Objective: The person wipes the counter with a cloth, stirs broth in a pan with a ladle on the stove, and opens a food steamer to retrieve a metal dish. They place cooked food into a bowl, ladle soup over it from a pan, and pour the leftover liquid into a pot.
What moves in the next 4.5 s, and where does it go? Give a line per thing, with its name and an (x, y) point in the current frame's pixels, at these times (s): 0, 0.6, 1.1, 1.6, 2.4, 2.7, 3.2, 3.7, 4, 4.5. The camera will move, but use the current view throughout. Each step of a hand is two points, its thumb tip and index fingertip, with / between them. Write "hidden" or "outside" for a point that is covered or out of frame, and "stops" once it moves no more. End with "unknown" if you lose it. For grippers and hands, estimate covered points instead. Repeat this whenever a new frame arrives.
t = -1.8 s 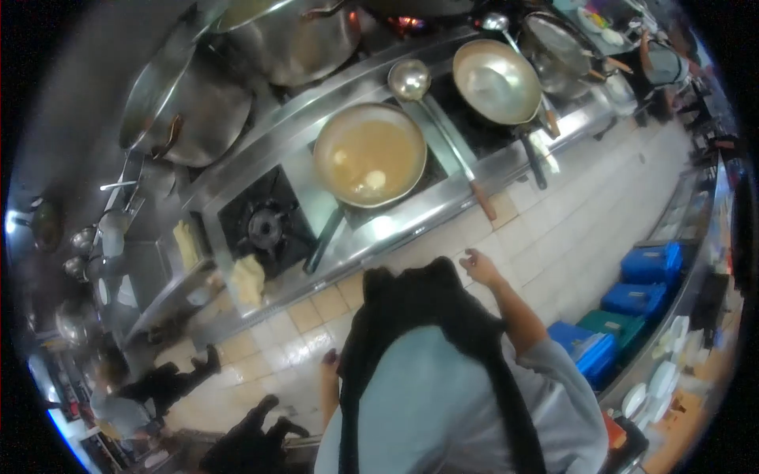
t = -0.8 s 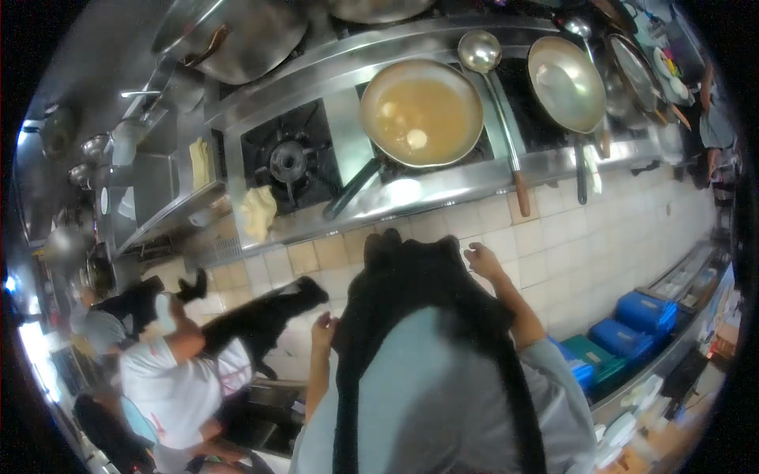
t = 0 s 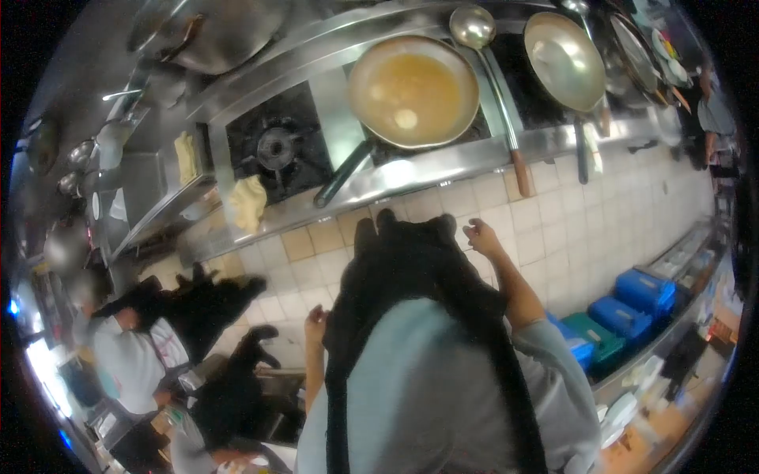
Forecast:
long steel ladle with wooden grip: (498, 91) (498, 91) (498, 91) (498, 91) (498, 91) (498, 91) (548, 116) (491, 158) (479, 157) (453, 165)
left hand: (327, 311)/(321, 305) (321, 335)/(313, 333) (311, 339)/(304, 337) (312, 324)/(305, 320) (333, 314)/(325, 310) (333, 313)/(327, 308) (318, 284)/(315, 278) (295, 243)/(294, 236) (312, 264)/(310, 257) (302, 249)/(302, 243)
right hand: (464, 229)/(470, 222) (442, 184)/(446, 178) (446, 181)/(444, 178) (479, 199)/(475, 190) (532, 168)/(513, 154) (492, 130)/(473, 128) (523, 198)/(529, 176) (493, 226)/(491, 212) (474, 216)/(472, 204) (448, 222)/(443, 209)

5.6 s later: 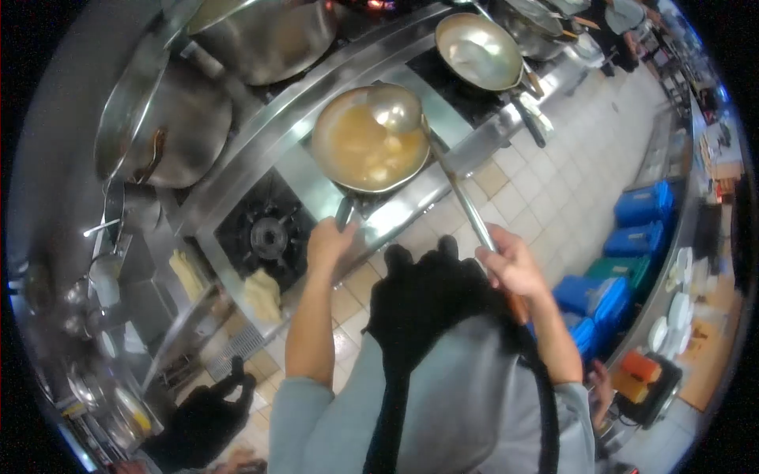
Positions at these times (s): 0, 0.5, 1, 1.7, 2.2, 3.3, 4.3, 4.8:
frying pan with black handle: (371, 140) (372, 147) (389, 160) (533, 216) (582, 256) (636, 263) (660, 268) (661, 272)
long steel ladle with wooden grip: (457, 190) (483, 192) (499, 196) (597, 269) (629, 328) (658, 316) (675, 310) (673, 316)
left hand: (356, 223)/(339, 231) (350, 237)/(331, 238) (346, 257)/(326, 257) (463, 278)/(443, 266) (539, 310)/(527, 297) (621, 269)/(615, 255) (652, 269)/(648, 257) (653, 267)/(650, 256)
right hand: (479, 253)/(475, 232) (490, 266)/(482, 238) (497, 276)/(490, 249) (560, 334)/(564, 306) (595, 370)/(601, 349) (628, 347)/(631, 337) (657, 334)/(657, 327) (656, 335)/(656, 330)

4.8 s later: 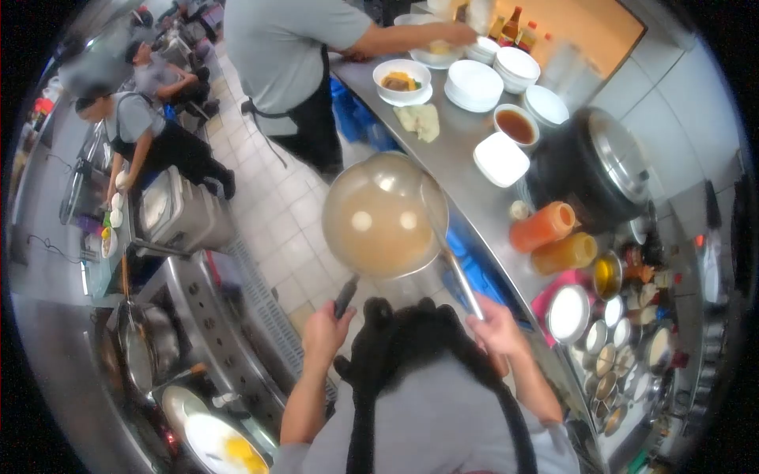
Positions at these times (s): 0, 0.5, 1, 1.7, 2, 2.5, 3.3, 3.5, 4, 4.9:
frying pan with black handle: (385, 216) (393, 212) (402, 213) (364, 211) (343, 180) (346, 126) (346, 89) (343, 80) (337, 69) (322, 75)
long steel ladle with wooden grip: (451, 257) (466, 252) (455, 256) (413, 263) (386, 225) (397, 137) (432, 77) (436, 79) (408, 81) (350, 88)
left hand: (354, 310)/(337, 314) (364, 305)/(345, 312) (381, 307)/(362, 316) (347, 294)/(332, 300) (315, 262)/(300, 266) (315, 198)/(299, 206) (309, 147)/(293, 154) (303, 135)/(288, 140) (300, 121)/(285, 127) (291, 128)/(276, 135)
right hand: (469, 320)/(468, 292) (485, 307)/(483, 284) (494, 308)/(481, 294) (460, 300)/(443, 295) (425, 265)/(411, 258) (434, 163)/(417, 165) (440, 96)/(435, 97) (439, 107)/(439, 103) (427, 116)/(429, 105) (377, 93)/(366, 105)

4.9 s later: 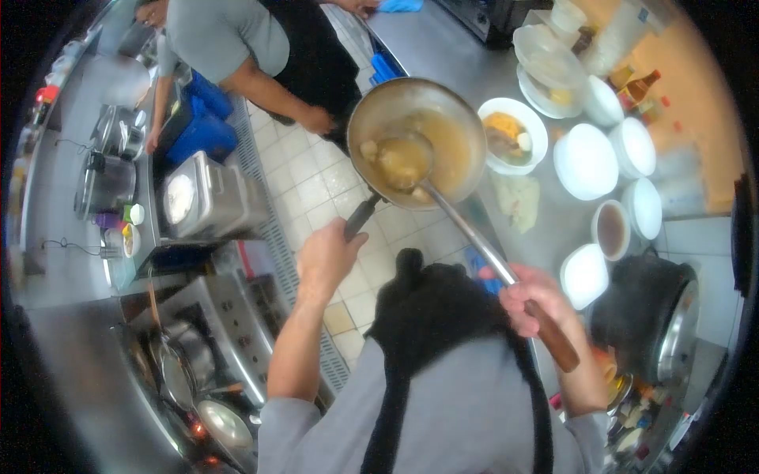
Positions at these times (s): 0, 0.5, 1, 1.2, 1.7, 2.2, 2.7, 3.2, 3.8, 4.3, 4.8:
frying pan with black handle: (416, 143) (421, 152) (422, 152) (420, 150) (416, 147) (422, 139) (415, 139) (403, 143) (409, 147) (397, 143) (399, 132)
long steel ladle with wooden grip: (472, 235) (473, 229) (485, 232) (503, 232) (557, 223) (560, 216) (489, 235) (455, 243) (467, 238) (540, 218) (562, 206)
left hand: (365, 236)/(342, 241) (367, 244)/(345, 248) (367, 245)/(346, 247) (366, 242)/(345, 245) (357, 238)/(338, 238) (362, 229)/(339, 229) (360, 229)/(337, 230) (353, 235)/(336, 235) (356, 236)/(338, 231) (343, 232)/(323, 230) (342, 221)/(323, 221)
right hand: (512, 292)/(487, 276) (506, 280)/(482, 265) (519, 290)/(496, 269) (540, 298)/(516, 275) (564, 277)/(552, 252) (554, 289)/(560, 259) (503, 300)/(496, 278) (484, 298)/(464, 276) (503, 296)/(480, 276) (556, 283)/(540, 256) (550, 278)/(558, 251)

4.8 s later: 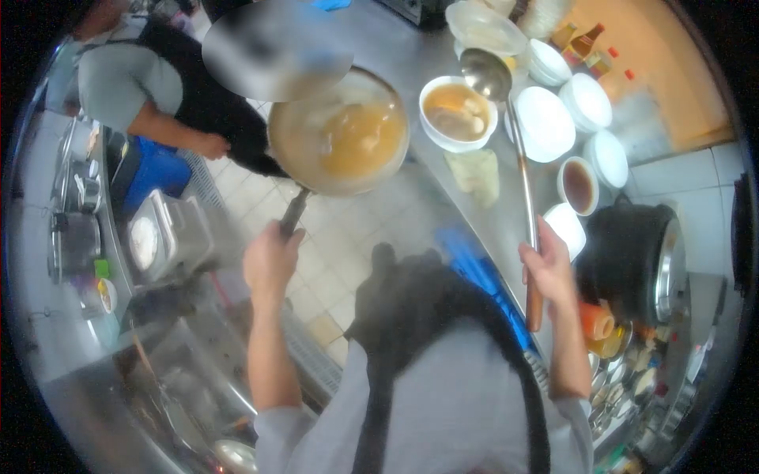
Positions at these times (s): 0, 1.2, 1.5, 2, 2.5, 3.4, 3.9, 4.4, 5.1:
frying pan with black handle: (339, 130) (342, 149) (346, 144) (343, 134) (353, 121) (347, 134) (341, 150) (333, 166) (340, 181)
long steel ladle with wooden grip: (522, 172) (410, 225) (446, 202) (517, 194) (530, 177) (428, 218) (490, 194) (521, 192) (538, 160)
left hand: (298, 234)/(280, 238) (311, 243)/(294, 249) (311, 239)/(292, 245) (303, 230)/(282, 240) (308, 224)/(288, 236) (312, 234)/(294, 245) (313, 248)/(298, 261) (309, 268)/(296, 278) (323, 288)/(311, 301)
right hand: (524, 247)/(527, 219) (466, 268)/(439, 259) (506, 260)/(475, 244) (529, 244)/(517, 221) (534, 256)/(536, 223) (478, 263)/(452, 252) (531, 262)/(504, 240) (527, 249)/(519, 225) (529, 265)/(536, 232)

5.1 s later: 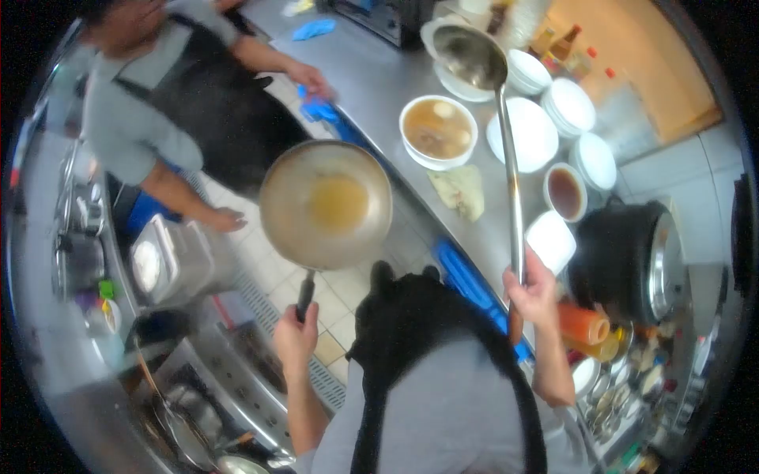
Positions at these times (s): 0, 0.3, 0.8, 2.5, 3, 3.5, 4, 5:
frying pan with black handle: (326, 205) (316, 274) (264, 375) outside outside outside outside outside
long steel ladle with wooden grip: (511, 172) (435, 232) (326, 335) outside outside outside outside (290, 468)
left hand: (314, 306)/(303, 318) (337, 362)/(331, 374) (317, 421)/(322, 426) outside unknown
right hand: (509, 275)/(514, 243) (490, 290)/(483, 262) (400, 345)/(384, 335) outside unknown

